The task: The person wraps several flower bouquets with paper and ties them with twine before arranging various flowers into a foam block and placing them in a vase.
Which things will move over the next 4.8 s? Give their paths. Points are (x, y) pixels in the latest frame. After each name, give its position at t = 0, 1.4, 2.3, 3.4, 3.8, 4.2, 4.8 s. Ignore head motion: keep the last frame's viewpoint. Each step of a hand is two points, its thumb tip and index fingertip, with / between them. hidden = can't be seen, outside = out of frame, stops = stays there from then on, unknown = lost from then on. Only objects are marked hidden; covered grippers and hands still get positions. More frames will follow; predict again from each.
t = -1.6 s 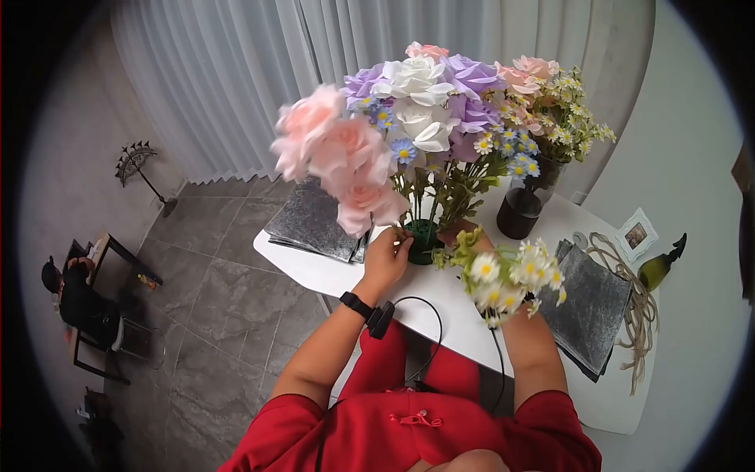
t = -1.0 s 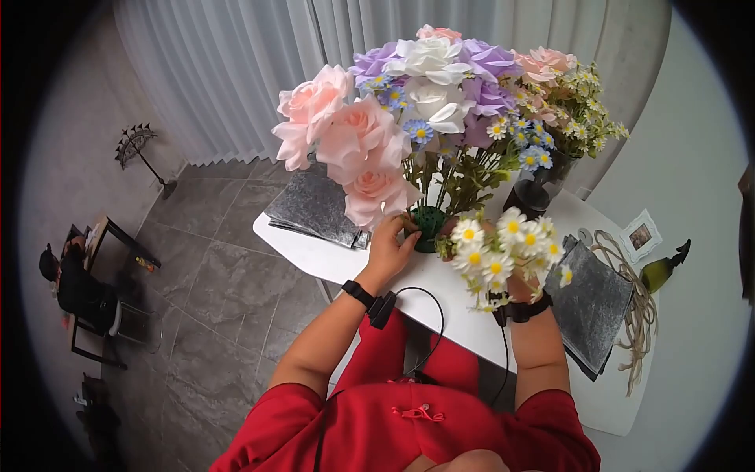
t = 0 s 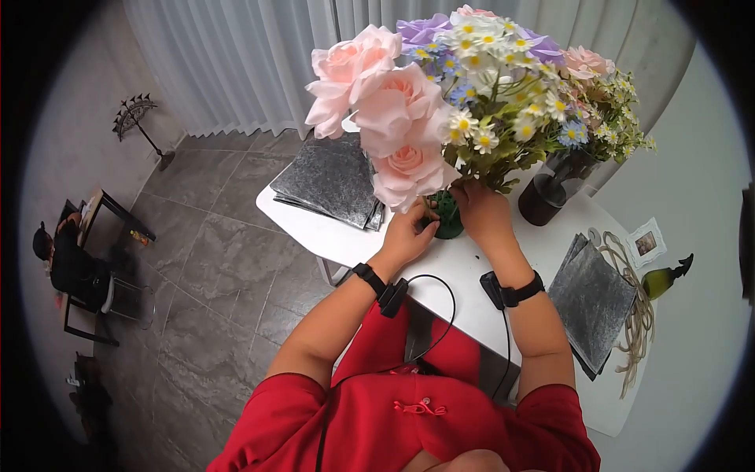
white daisy sprig: (498, 94) (502, 111) stops
white daisy sprig: hidden hidden (621, 117) (656, 176) (580, 116) (580, 128) (557, 142)
right hand: (455, 190)/(464, 191) (560, 176)/(555, 176) (581, 125)/(587, 120) (681, 176)/(671, 132) (543, 138)/(554, 133) (550, 155)/(564, 148) (525, 168)/(539, 159)

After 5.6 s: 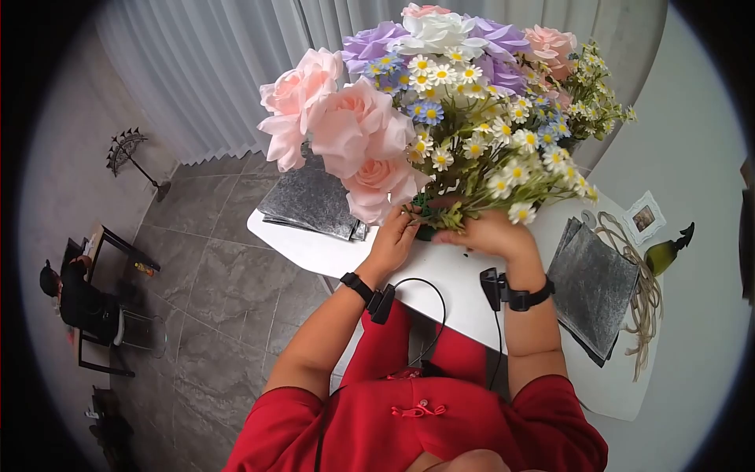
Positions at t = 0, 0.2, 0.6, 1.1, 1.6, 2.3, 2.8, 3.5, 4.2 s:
white daisy sprig: (519, 175) (514, 127) (512, 110) (511, 113) (512, 116) (492, 130) (492, 142) (474, 136) (513, 111)
left hand: (416, 223)/(422, 218) (424, 233)/(423, 222) (428, 240)/(424, 224) unknown
right hand: (441, 239)/(445, 224) (447, 206)/(449, 196) (457, 192)/(460, 183) (457, 192)/(461, 183) (457, 196)/(461, 188) (449, 200)/(451, 190) (457, 211)/(461, 199) (447, 221)/(453, 206) (444, 208)/(440, 197)

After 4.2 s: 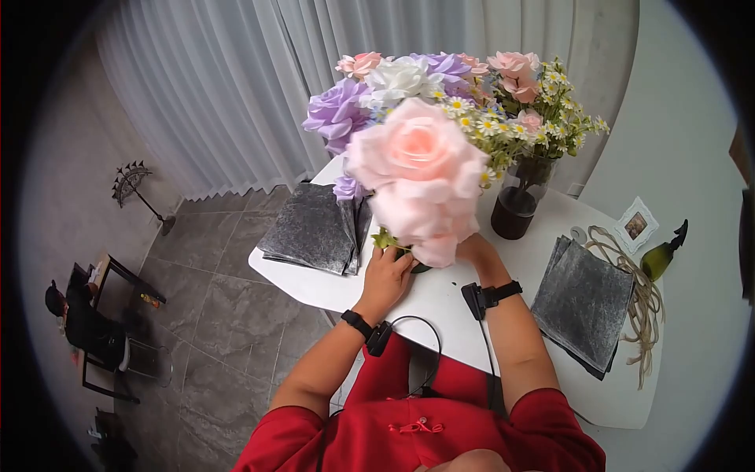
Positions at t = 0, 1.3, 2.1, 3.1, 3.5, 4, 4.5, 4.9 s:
round green flower holder with arrangement: (418, 262) (405, 243) (398, 249) stops
white daisy sprig: (490, 139) (381, 180) stops
pink rose stem: (516, 78) (516, 78) (547, 63) (528, 160) (553, 158) (491, 81) (318, 98) (233, 174)
blue daisy sprig: hidden hidden (518, 63) (502, 210) (536, 189) (546, 75) (431, 104) (430, 77)
left hand: (412, 265)/(412, 257) (385, 248)/(383, 245) (390, 254)/(381, 235) (381, 256)/(365, 233) (477, 280)/(468, 257) (498, 151)/(515, 173) (406, 213)/(424, 199) (317, 260)/(334, 244)
right hand: (430, 240)/(427, 229) (525, 154)/(523, 154) (538, 82)/(549, 81) (526, 209)/(525, 189) (545, 188)/(547, 168) (508, 219)/(506, 183) (421, 252)/(425, 213) (410, 239)/(407, 233)

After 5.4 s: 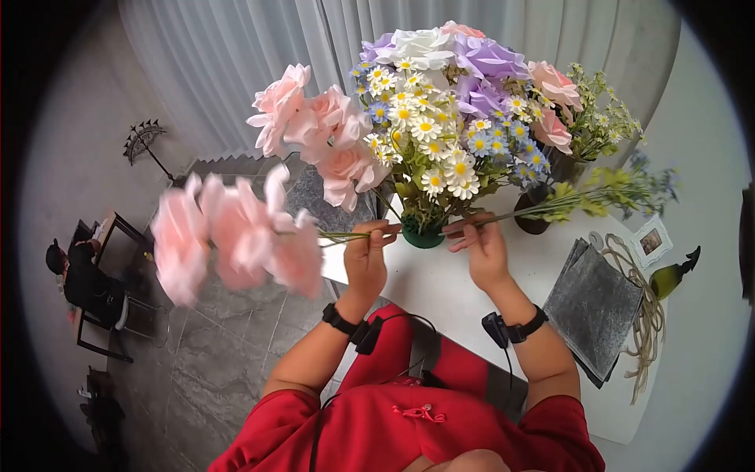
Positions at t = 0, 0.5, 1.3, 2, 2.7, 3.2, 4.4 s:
pink rose stem: (242, 234) (289, 158) (334, 110) (352, 135) (323, 115) stops
blue daisy sprig: (596, 195) (583, 164) (567, 145) (580, 109) (595, 131) (607, 149) (537, 89)
left hand: (376, 230)/(386, 224) (398, 216)/(402, 211) (401, 213)/(402, 194) (403, 221)/(402, 214) (395, 218)/(397, 208) (387, 216)/(394, 203) (394, 215)/(390, 204)
right hand: (465, 224)/(461, 219) (459, 223)/(456, 217) (444, 226)/(444, 222) (472, 197)/(467, 179) (457, 208)/(451, 197) (468, 204)/(465, 187) (454, 218)/(452, 217)

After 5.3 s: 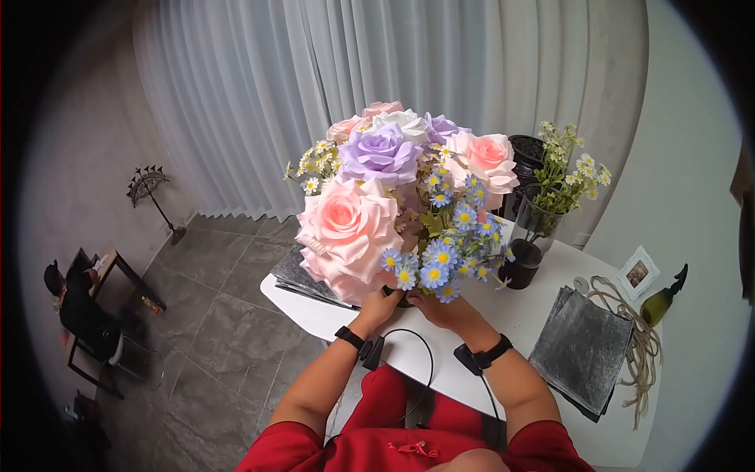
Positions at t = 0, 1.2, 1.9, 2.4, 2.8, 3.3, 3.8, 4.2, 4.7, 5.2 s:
blue daisy sprig: hidden (500, 204) (501, 195) (485, 199) (471, 204) (470, 217) (464, 229) (464, 230) (382, 238) (382, 238)
left hand: (402, 293)/(398, 276) (406, 310)/(402, 293) (399, 299)/(398, 287) (399, 299)/(398, 287) (399, 299)/(398, 284) (400, 300)/(398, 284) (397, 301)/(395, 288) (405, 304)/(402, 283) (409, 297)/(379, 265) (393, 290)/(379, 264)
right hand: (413, 298)/(409, 287) (423, 286)/(426, 286) (431, 279)/(430, 277) (424, 279)/(424, 278) (425, 284)/(422, 278) (418, 287)/(420, 285) (417, 292)/(421, 290) (418, 299)/(416, 277) (428, 308)/(426, 292) (428, 305)/(424, 288)

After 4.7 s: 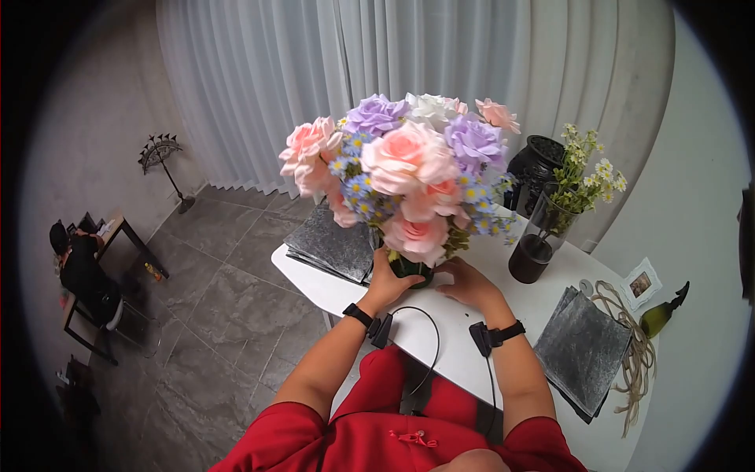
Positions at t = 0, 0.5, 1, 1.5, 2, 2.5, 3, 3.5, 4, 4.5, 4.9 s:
white daisy sprig: (591, 186) (591, 186) (591, 186) (582, 176) (569, 170) (671, 195) (522, 180) (489, 181) (481, 182) (478, 184) (466, 187)
left hand: (421, 279)/(394, 245) (406, 271)/(394, 243) stops
right hand: (439, 291)/(438, 276) (440, 288)/(437, 271) (563, 217)/(558, 218) (578, 203)/(583, 198) (567, 199)/(568, 192) (656, 185)/(656, 172) (496, 209)/(497, 196) (475, 211)/(474, 195) (470, 216)/(473, 193) (463, 218)/(466, 196) (456, 223)/(453, 204)

